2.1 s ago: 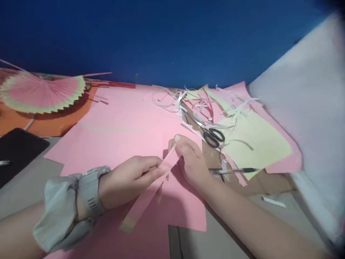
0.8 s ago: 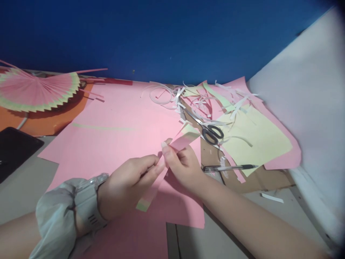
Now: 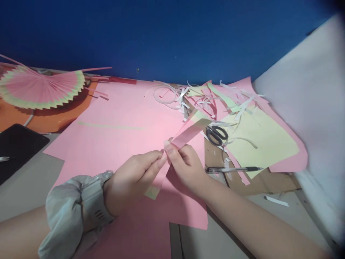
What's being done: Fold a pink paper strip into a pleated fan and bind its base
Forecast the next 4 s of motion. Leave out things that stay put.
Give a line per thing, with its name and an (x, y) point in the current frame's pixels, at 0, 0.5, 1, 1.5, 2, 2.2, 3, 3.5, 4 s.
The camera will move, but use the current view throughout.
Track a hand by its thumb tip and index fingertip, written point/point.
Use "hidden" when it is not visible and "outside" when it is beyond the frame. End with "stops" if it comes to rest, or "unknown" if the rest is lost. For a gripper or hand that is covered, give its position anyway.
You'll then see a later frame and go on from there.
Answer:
pleated pink paper strip with green ends: (175, 146) (182, 137) (185, 136) (188, 140) (197, 135) (199, 132) (193, 128) (197, 123) (198, 122)
left hand: (166, 156)/(156, 173) (169, 160)/(155, 177) (167, 156)/(159, 179) (168, 160)/(161, 183) (165, 158)/(159, 176) (166, 158)/(158, 176) (166, 160)/(162, 168) (161, 156)/(160, 165) (160, 156)/(157, 166)
right hand: (165, 143)/(178, 163) (167, 142)/(170, 160) (167, 142)/(172, 160) (164, 145)/(171, 161) (166, 147)/(169, 163) (165, 145)/(172, 162) (164, 149)/(171, 166) (162, 143)/(174, 163) (161, 142)/(176, 162)

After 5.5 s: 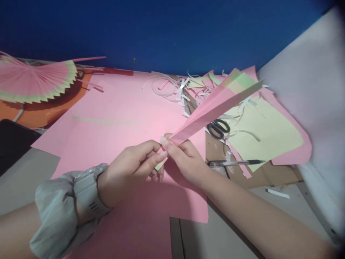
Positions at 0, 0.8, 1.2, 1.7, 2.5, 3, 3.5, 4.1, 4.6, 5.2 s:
pleated pink paper strip with green ends: (201, 119) (187, 135) (186, 140) (186, 138) (195, 137) (193, 132) (185, 128) (158, 114) (154, 109) (158, 109)
left hand: (169, 153)/(162, 168) (165, 154)/(171, 160) (168, 155)/(167, 166) (168, 156)/(165, 168) (164, 152)/(163, 159) (158, 142)/(160, 157) (159, 144)/(160, 160) (155, 142)/(154, 143) (153, 143)/(153, 142) (155, 140)/(156, 143)
right hand: (162, 142)/(167, 168) (172, 129)/(179, 147) (166, 138)/(167, 158) (179, 126)/(178, 150) (188, 126)/(181, 147) (187, 121)/(181, 140) (162, 141)/(162, 155) (159, 145)/(167, 155) (159, 147)/(170, 156) (160, 140)/(163, 155)

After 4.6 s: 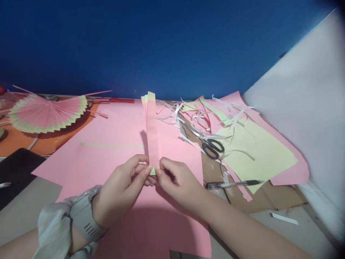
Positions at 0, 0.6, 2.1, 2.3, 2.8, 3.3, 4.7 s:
pleated pink paper strip with green ends: (152, 135) (155, 136) (164, 138) (164, 136) (161, 132) (157, 132) (160, 136)
left hand: (152, 168)/(151, 166) (153, 165)/(154, 167) (154, 166)/(158, 163) (156, 166)/(156, 163) (156, 169)/(156, 179) (154, 176)/(151, 184) (156, 171)/(160, 185)
right hand: (157, 171)/(168, 179) (157, 166)/(160, 180) (156, 171)/(157, 179) (157, 169)/(160, 183) (158, 169)/(163, 182) (156, 176)/(167, 183) (155, 169)/(165, 180)

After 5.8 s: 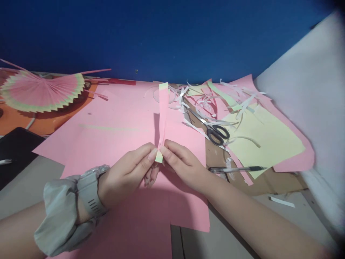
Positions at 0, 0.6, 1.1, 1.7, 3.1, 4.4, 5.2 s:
pleated pink paper strip with green ends: (163, 122) (155, 114) (155, 112) (157, 111) (209, 111) (188, 129) (190, 136)
right hand: (160, 148)/(171, 162) (161, 147)/(170, 160) (158, 146)/(168, 159) (158, 147)/(168, 160) (158, 153)/(159, 159) (168, 144)/(171, 148) (168, 141)/(175, 150)

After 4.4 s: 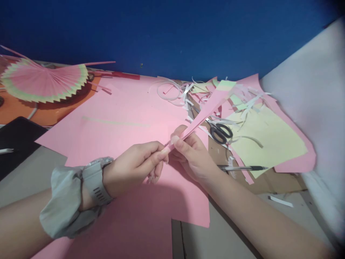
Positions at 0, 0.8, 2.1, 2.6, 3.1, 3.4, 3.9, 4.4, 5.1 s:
pleated pink paper strip with green ends: (194, 124) (196, 131) (191, 127) (196, 127) (200, 133) (204, 130) (210, 127) (203, 128) (203, 132)
left hand: (167, 150)/(165, 166) (167, 147)/(161, 164) (164, 146)/(158, 165) (168, 149)/(163, 164) (166, 149)/(162, 161) (164, 143)/(158, 164) (164, 146)/(161, 161) (168, 148)/(165, 159) (171, 152)/(165, 163)
right hand: (173, 139)/(176, 143) (173, 136)/(179, 145) (167, 139)/(172, 135) (171, 137)/(175, 149) (166, 142)/(167, 157) (173, 137)/(179, 153) (178, 131)/(181, 149) (174, 136)/(175, 152) (169, 141)/(171, 155)

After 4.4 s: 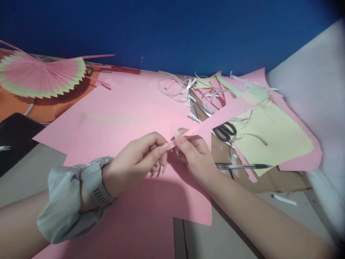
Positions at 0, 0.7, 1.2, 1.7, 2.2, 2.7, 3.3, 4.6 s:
pleated pink paper strip with green ends: (208, 125) (206, 130) (179, 136) (175, 135) (165, 143) (162, 147) (163, 143) (166, 146)
left hand: (170, 146)/(167, 157) (173, 151)/(167, 162) (173, 149)/(171, 164) (167, 154)/(162, 152) (163, 145)/(154, 159) (162, 149)/(155, 158) (164, 149)/(157, 163) (175, 159)/(164, 165)
right hand: (176, 134)/(177, 150) (171, 139)/(173, 154) (173, 139)/(173, 146) (171, 139)/(170, 150) (167, 147)/(173, 156) (164, 152)/(176, 159) (166, 149)/(174, 161) (166, 145)/(174, 159)

